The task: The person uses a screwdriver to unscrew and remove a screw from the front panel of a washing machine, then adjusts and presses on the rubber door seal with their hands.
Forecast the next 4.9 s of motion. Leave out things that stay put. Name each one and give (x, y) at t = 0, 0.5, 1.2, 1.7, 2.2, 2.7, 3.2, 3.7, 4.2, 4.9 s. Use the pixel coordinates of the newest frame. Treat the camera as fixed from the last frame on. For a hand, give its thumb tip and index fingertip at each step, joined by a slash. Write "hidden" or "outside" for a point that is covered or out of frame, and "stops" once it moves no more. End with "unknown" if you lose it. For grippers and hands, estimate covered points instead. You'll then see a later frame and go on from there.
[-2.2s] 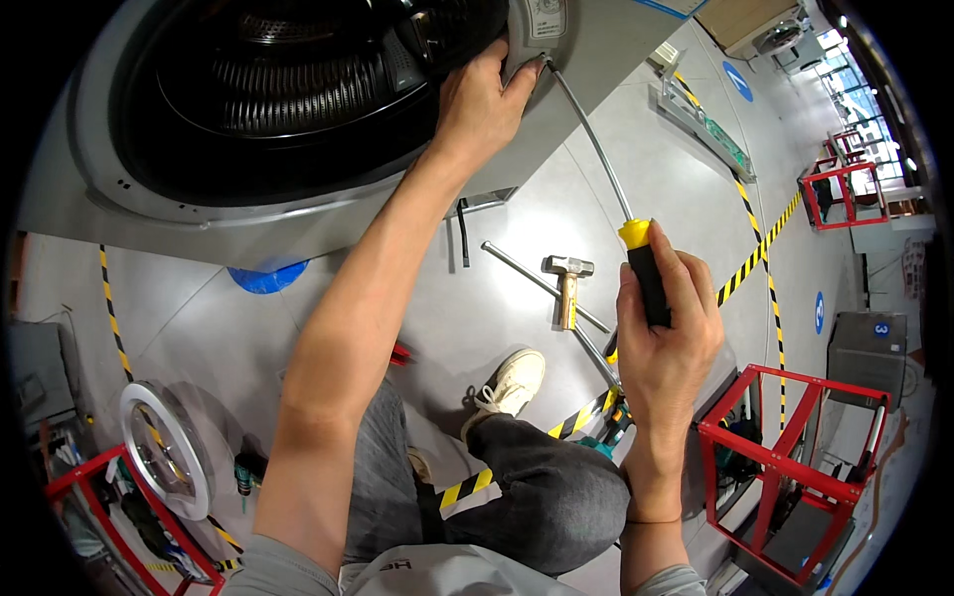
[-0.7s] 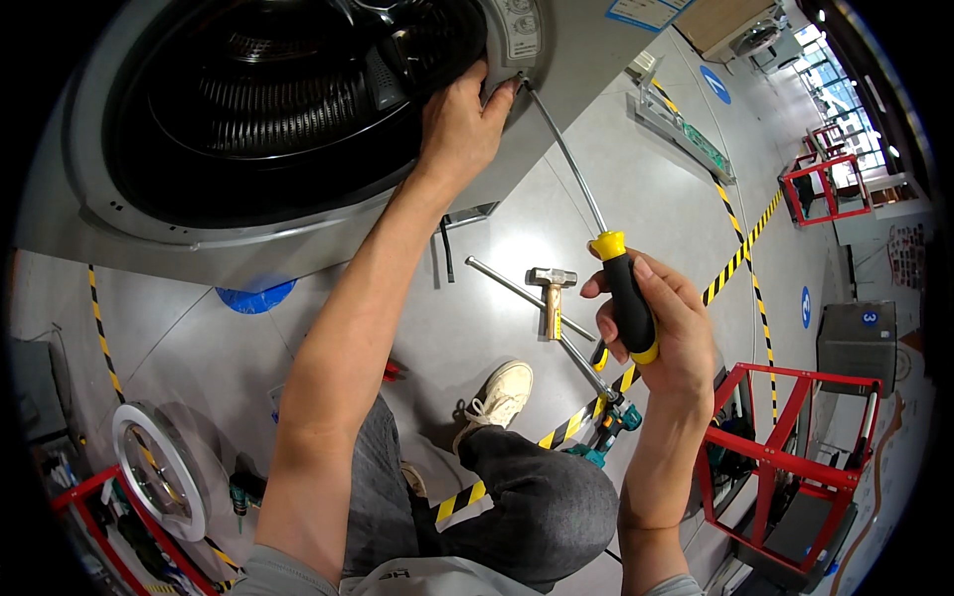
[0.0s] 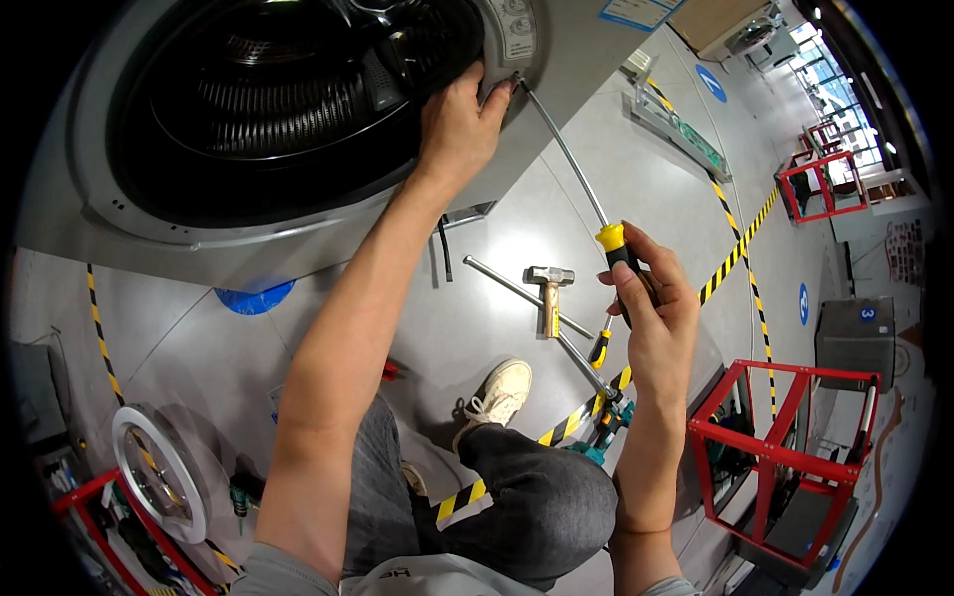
large yellow and black screwdriver: (611, 237) (597, 240) (589, 246) (573, 241) (603, 262) (683, 227) (649, 194) (646, 190) (650, 192) (625, 215)
right hand: (616, 268)/(623, 232) (629, 269)/(596, 236) (625, 257)/(583, 245) (593, 253)/(558, 253) (616, 300)/(612, 266) (720, 285)/(757, 265) (683, 246)/(716, 232) (681, 243)/(713, 230) (683, 239)/(712, 233) (634, 263)/(668, 254)

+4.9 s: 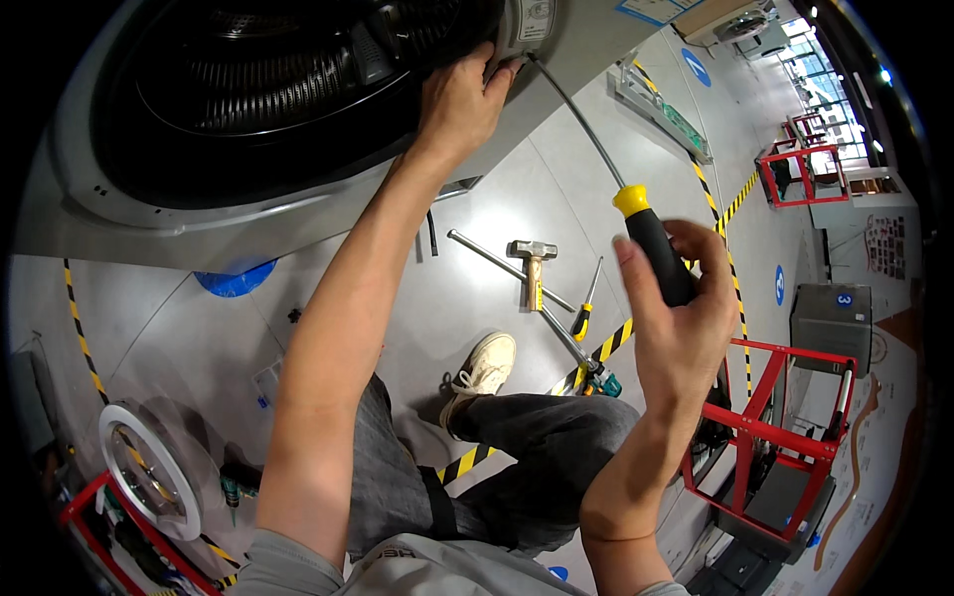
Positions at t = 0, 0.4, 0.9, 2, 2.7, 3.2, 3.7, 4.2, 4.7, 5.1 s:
large yellow and black screwdriver: (630, 200) (642, 190) (659, 185) (652, 185) (635, 197) (625, 204) (613, 212) (589, 221) (583, 221) (564, 228)
small metal screw: (531, 57) (530, 53) (527, 56) (525, 55) (530, 62) (539, 64) (543, 66) (541, 67) (537, 67) (543, 73)
left hand: (515, 64)/(502, 66) (515, 62)/(502, 63) (520, 62)/(504, 68) (519, 62)/(504, 67) (519, 63)/(504, 64) (517, 59)/(510, 52) stops
right hand: (639, 245)/(669, 238) (661, 231)/(688, 227) (680, 229)/(712, 230) (669, 234)/(702, 229) (648, 247)/(679, 243) (641, 245)/(664, 256) (627, 246)/(627, 248) (613, 228)/(580, 247) (583, 227)/(578, 235) (585, 217)/(540, 244)

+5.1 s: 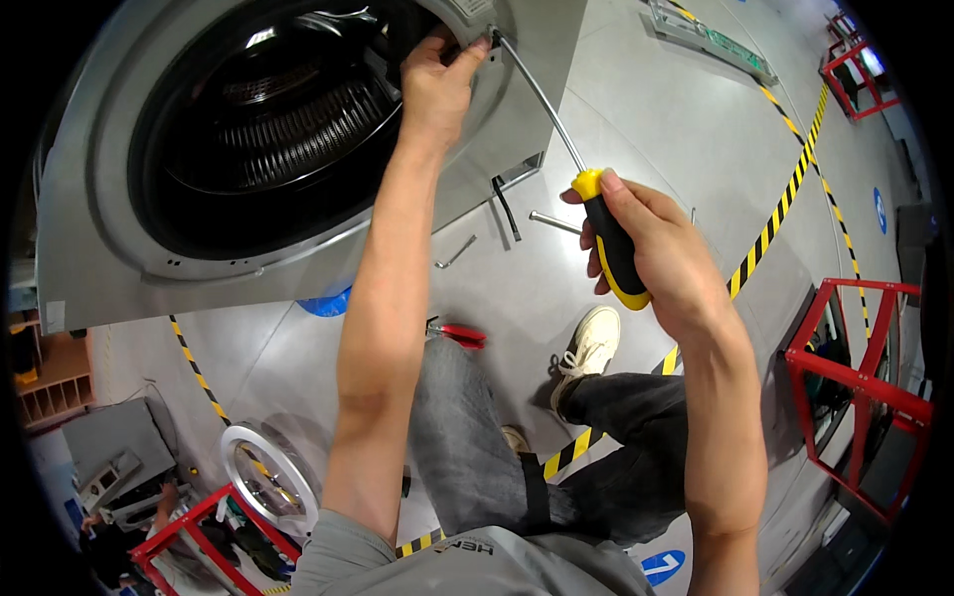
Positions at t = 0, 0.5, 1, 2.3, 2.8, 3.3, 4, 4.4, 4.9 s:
large yellow and black screwdriver: (589, 185) (603, 163) (603, 159) (594, 176) (605, 168) (567, 137) (597, 174) (576, 194) (576, 187)
right hand: (603, 168)/(573, 209) (593, 174)/(589, 171) (626, 148)/(589, 162) (597, 134)/(567, 153) (574, 159)/(583, 156) (566, 151)/(584, 169) (556, 99)/(544, 123) (541, 103)/(544, 120) (526, 96)/(516, 130)

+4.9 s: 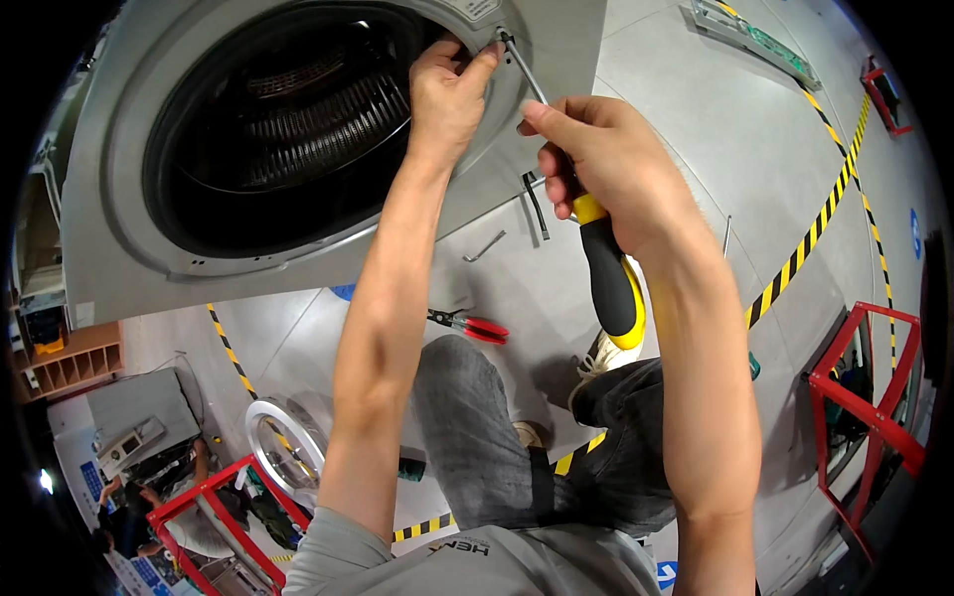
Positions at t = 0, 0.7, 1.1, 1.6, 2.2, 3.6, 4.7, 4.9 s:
large yellow and black screwdriver: (589, 207) (587, 211) (605, 200) (622, 194) (624, 197) (610, 205) (590, 213) (587, 220)
right hand: (538, 109)/(529, 144) (535, 99)/(540, 134) (537, 80)/(531, 121) (553, 63)/(529, 101) (547, 56)/(515, 84) (518, 48)/(498, 76) (511, 53)/(520, 86) (514, 43)/(504, 75)

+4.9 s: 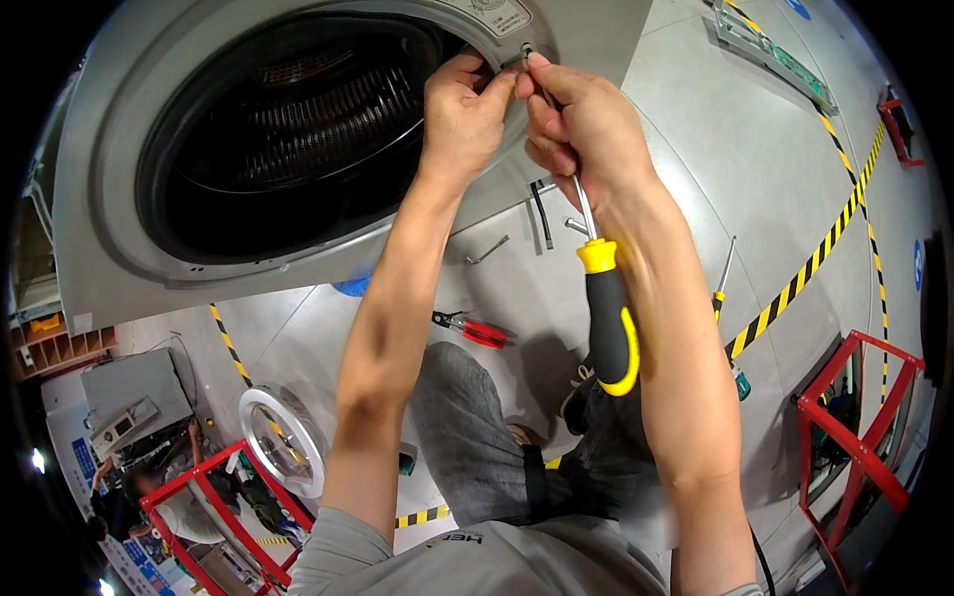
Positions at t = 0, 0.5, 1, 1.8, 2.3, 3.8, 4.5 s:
large yellow and black screwdriver: (598, 256) (619, 286) (704, 379) (701, 451) (687, 468) (675, 242) (655, 227)
left hand: (523, 71)/(524, 60) (518, 76)/(515, 57) (502, 66)/(503, 65) (502, 57)/(500, 61) (525, 81)/(510, 54) (559, 151)/(500, 99) (492, 115)/(457, 78)
right hand: (539, 61)/(526, 96) (551, 80)/(532, 130) (716, 161)/(680, 201) (774, 251)/(717, 292) (746, 311)/(705, 358) (680, 263)/(657, 255) (661, 249)/(639, 242)

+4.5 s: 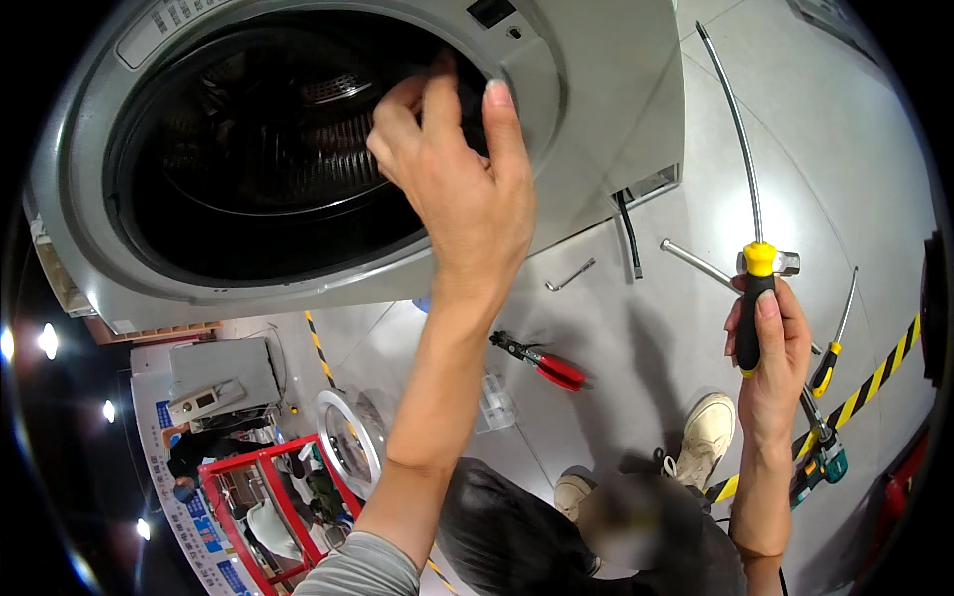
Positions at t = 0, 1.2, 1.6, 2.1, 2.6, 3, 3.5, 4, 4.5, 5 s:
large yellow and black screwdriver: (760, 258) (749, 272) (708, 259) (716, 251) (718, 258) (751, 301) (792, 302) (747, 301) (748, 274) (694, 297)
left hand: (492, 100)/(438, 62) (439, 17)/(465, 26) (473, 12)/(489, 36) (477, 14)/(492, 40) (479, 16)/(491, 37) (478, 19)/(491, 40) (500, 1)/(515, 27) (501, 15)/(512, 34) (493, 19)/(499, 28) (494, 21)/(500, 35)
right hand: (767, 293)/(739, 280) (746, 327)/(744, 279) (706, 316)/(731, 246) (712, 309)/(738, 241) (714, 312)/(741, 245) (759, 407)/(808, 319) (829, 483)/(845, 341) (820, 438)/(787, 282) (737, 380)/(803, 243) (763, 317)/(647, 294)

